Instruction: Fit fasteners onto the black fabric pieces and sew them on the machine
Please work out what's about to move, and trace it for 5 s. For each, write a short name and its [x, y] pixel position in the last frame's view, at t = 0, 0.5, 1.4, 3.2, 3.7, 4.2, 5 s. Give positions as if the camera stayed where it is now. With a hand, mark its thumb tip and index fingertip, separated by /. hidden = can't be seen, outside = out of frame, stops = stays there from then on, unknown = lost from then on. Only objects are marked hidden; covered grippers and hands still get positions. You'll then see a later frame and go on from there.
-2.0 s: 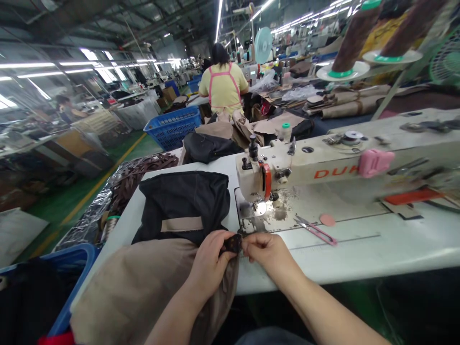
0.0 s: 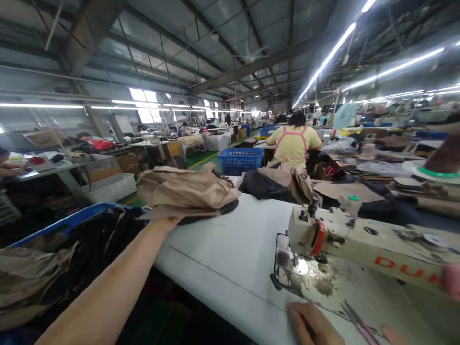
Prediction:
black and tan fabric piece: hidden [209, 233] [191, 262] [59, 212] [192, 280] [197, 282] [230, 251]

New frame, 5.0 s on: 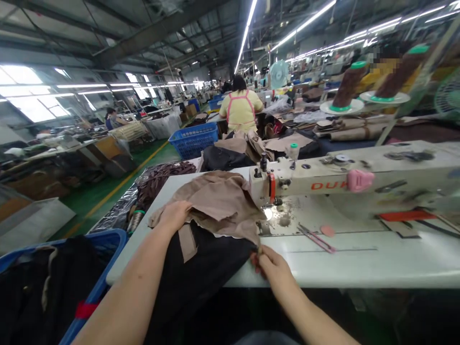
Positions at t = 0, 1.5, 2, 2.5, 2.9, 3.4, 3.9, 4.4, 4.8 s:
black and tan fabric piece: [205, 230] hidden hidden [184, 259] [181, 258] [184, 256] [192, 253] [194, 250] [192, 247]

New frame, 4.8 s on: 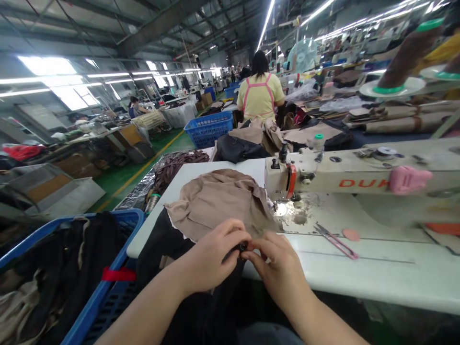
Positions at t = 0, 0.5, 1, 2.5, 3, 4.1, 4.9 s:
left hand: [236, 251]/[253, 247] [243, 243]/[250, 249] [239, 246]/[247, 247] [234, 260]/[235, 252] [228, 258]/[230, 252] [227, 258]/[240, 250] [231, 257]/[242, 250]
right hand: [245, 248]/[248, 251] [253, 246]/[250, 249] [250, 247]/[247, 250] [241, 258]/[244, 269] [239, 259]/[235, 259] [241, 255]/[241, 254] [244, 256]/[240, 259]

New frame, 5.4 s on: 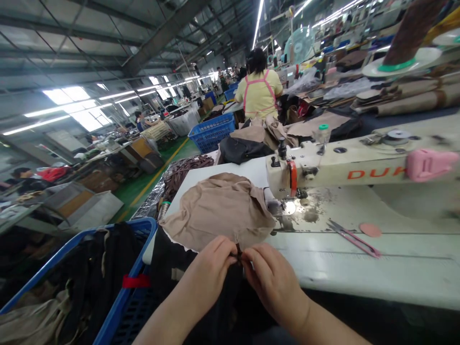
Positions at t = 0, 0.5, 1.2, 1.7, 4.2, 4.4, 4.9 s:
pink round disc: [370, 229] [370, 229] [370, 229] [370, 229] [371, 234] [324, 231] [267, 259]
left hand: [230, 256]/[239, 261] [229, 256]/[235, 260] [233, 262]/[241, 262] [232, 260]/[238, 265] [236, 258]/[245, 255] [243, 260]/[250, 254] [246, 265]/[251, 261]
right hand: [248, 259]/[244, 255] [251, 277]/[245, 278] [249, 259]/[245, 259] [250, 260]/[247, 259] [364, 227]/[363, 230] [324, 236]/[328, 233] [269, 262]/[272, 262]

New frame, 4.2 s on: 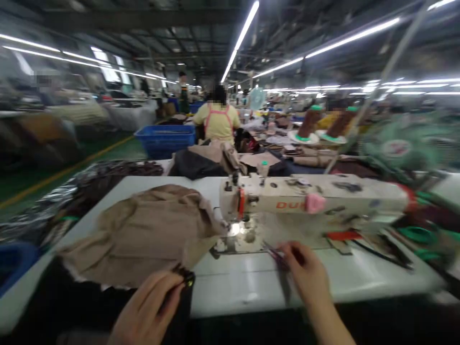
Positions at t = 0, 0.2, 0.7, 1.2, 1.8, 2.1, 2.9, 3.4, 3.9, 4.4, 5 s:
black and tan fabric piece: [126, 268] [123, 281] [124, 282] [124, 287] [125, 286] [126, 284] stops
pink round disc: [285, 249] [253, 250] [195, 289] [185, 303] [182, 302] [179, 303] [180, 298] stops
left hand: [169, 293]/[182, 286] [178, 293]/[187, 284] [180, 298]/[187, 293] [180, 307]/[189, 302] [179, 313]/[190, 304] [177, 314]/[189, 302] [179, 305]/[184, 300] [181, 299]/[184, 297] [182, 304]/[183, 302] stops
right hand: [281, 244]/[281, 246] [256, 254]/[259, 250] [208, 289]/[210, 289] [203, 306]/[199, 302] [200, 312]/[193, 309] [199, 313]/[190, 309] [196, 311]/[190, 308] [196, 307]/[193, 306] [197, 308]/[193, 309] [197, 308]/[193, 307] [198, 309]/[194, 313]

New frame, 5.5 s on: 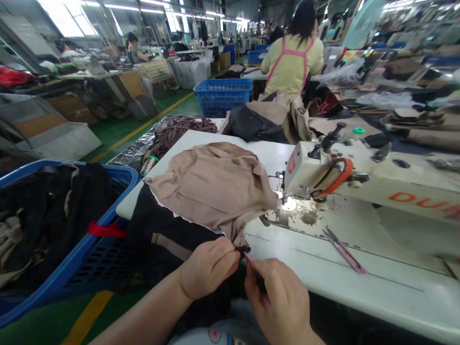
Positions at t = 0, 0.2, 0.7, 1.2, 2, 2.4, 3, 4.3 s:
pink round disc: [250, 262] [255, 269] [273, 261] [267, 264] [265, 265] [268, 253] [261, 262] [262, 266]
right hand: [254, 269]/[250, 269] [260, 267]/[260, 275] [262, 256]/[258, 253] [255, 254]/[250, 256] [252, 256]/[251, 259] [263, 255]/[260, 248] [261, 264]/[258, 254] [265, 263]/[259, 263]

